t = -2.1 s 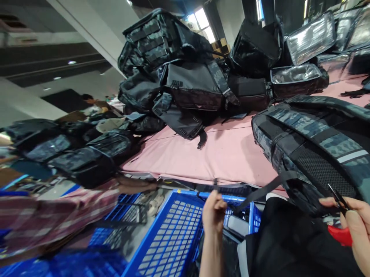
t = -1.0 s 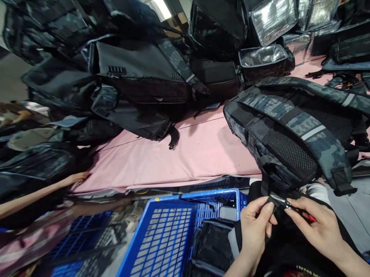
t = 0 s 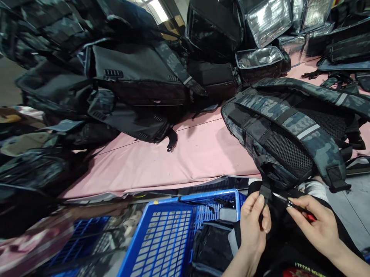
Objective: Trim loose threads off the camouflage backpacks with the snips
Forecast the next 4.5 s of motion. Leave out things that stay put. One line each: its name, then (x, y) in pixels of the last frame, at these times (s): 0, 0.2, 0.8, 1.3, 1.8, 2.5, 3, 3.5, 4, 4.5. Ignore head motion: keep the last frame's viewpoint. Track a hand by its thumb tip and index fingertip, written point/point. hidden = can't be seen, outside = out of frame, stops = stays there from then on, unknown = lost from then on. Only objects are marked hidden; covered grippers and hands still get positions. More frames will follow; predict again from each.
camouflage backpack: (289, 132) (289, 132) (289, 132) (288, 134) (289, 135) (289, 124) (273, 128) (269, 127) (273, 125) (272, 126)
red and black thread snips: (293, 205) (298, 201) (294, 200) (293, 213) (296, 212) (345, 202) (333, 179) (314, 166) (308, 160) (319, 162)
left hand: (264, 198)/(265, 200) (275, 212)/(281, 215) (271, 207)/(272, 208) (268, 210)/(269, 210) (270, 208)/(272, 212) (298, 176)/(302, 157) (201, 166)/(196, 158) (287, 165)/(283, 167) (284, 167)/(283, 175) (279, 166)/(291, 158)
right hand: (292, 210)/(292, 204) (292, 207)/(289, 193) (288, 206)/(286, 195) (291, 217)/(289, 208) (294, 219)/(292, 209) (347, 209)/(337, 198) (335, 187)/(330, 177) (314, 170)/(311, 161) (311, 163)/(306, 157) (320, 167)/(316, 159)

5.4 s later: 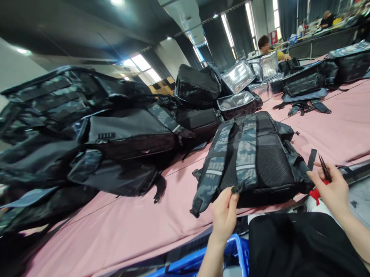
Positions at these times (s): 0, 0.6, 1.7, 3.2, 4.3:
camouflage backpack: (251, 160) (244, 165) (257, 172) (254, 174) (257, 178)
red and black thread snips: (325, 169) (302, 214) (345, 180) (314, 233) (315, 220)
left hand: (235, 194)/(240, 194) (285, 213)/(284, 184) (234, 227)/(243, 236) (278, 226)/(284, 230) (283, 229)/(286, 237)
right hand: (308, 173)/(314, 165) (286, 219)/(293, 211) (341, 186)/(341, 175) (312, 241)/(310, 227) (313, 228)/(305, 212)

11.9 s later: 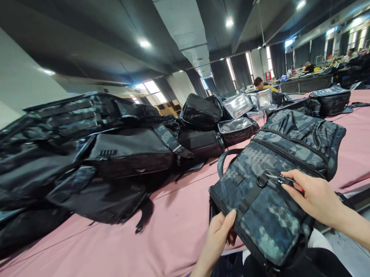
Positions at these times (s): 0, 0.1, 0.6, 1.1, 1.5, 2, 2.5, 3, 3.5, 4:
camouflage backpack: (279, 183) (279, 183) (280, 183) (282, 184) (284, 184) (281, 185) (284, 185) (286, 186) (283, 187) (283, 187)
red and black thread snips: (283, 180) (284, 179) (284, 177) (287, 176) (299, 165) (297, 171) (297, 176) (294, 184) (290, 187) (287, 185)
left hand: (235, 211)/(234, 226) (236, 211)/(235, 226) (240, 216)/(237, 232) (245, 218)/(242, 236) (251, 221)/(246, 240) unknown
right hand: (287, 186)/(285, 178) (288, 186)/(284, 178) (288, 182)/(284, 175) (292, 181)/(289, 176) (295, 157)/(294, 173) (300, 174)/(296, 171) (294, 180)/(294, 174) (293, 188)/(291, 184) (289, 189)/(287, 187) (285, 187)/(285, 186)

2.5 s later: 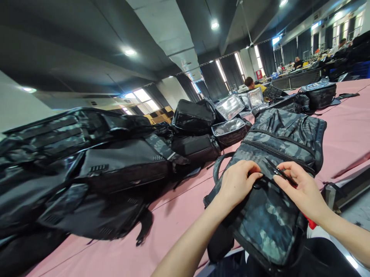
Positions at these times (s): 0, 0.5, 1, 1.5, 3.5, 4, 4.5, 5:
camouflage backpack: (269, 183) (270, 184) (268, 185) (268, 185) (274, 206) (282, 207) (279, 205) (278, 203)
red and black thread snips: (280, 173) (278, 181) (275, 184) (272, 182) (244, 162) (252, 162) (256, 167) (254, 188)
left hand: (259, 175)/(258, 174) (248, 168)/(249, 173) (255, 175)/(254, 178) (252, 173)/(252, 178) (213, 239)/(217, 243) (242, 188)/(243, 188) (234, 197)/(235, 201) (242, 200)/(243, 200)
right hand: (277, 178)/(278, 171) (277, 185)/(276, 182) (274, 187)/(273, 185) (270, 184)/(271, 183) (241, 168)/(246, 168) (248, 166)/(253, 166) (249, 173)/(252, 174) (246, 195)/(251, 198)

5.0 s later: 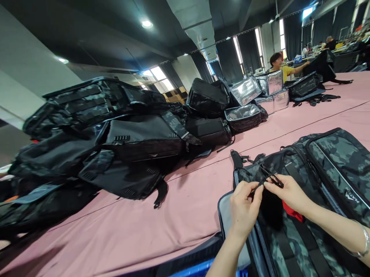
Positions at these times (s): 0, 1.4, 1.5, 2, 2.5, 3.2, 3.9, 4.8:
red and black thread snips: (273, 178) (274, 185) (275, 185) (278, 185) (276, 184) (289, 174) (281, 187) (280, 186)
left hand: (260, 189)/(260, 189) (250, 179)/(249, 189) (250, 180)/(249, 189) (254, 184)/(252, 193) (255, 183)/(253, 193) (257, 185)/(256, 194) (253, 184)/(254, 191) (254, 185)/(256, 190)
right hand: (265, 184)/(268, 188) (274, 189)/(270, 182) (275, 189)/(271, 183) (278, 189)/(272, 184) (278, 187)/(273, 182) (287, 182)/(283, 183) (282, 192)/(276, 184) (282, 193)/(277, 187)

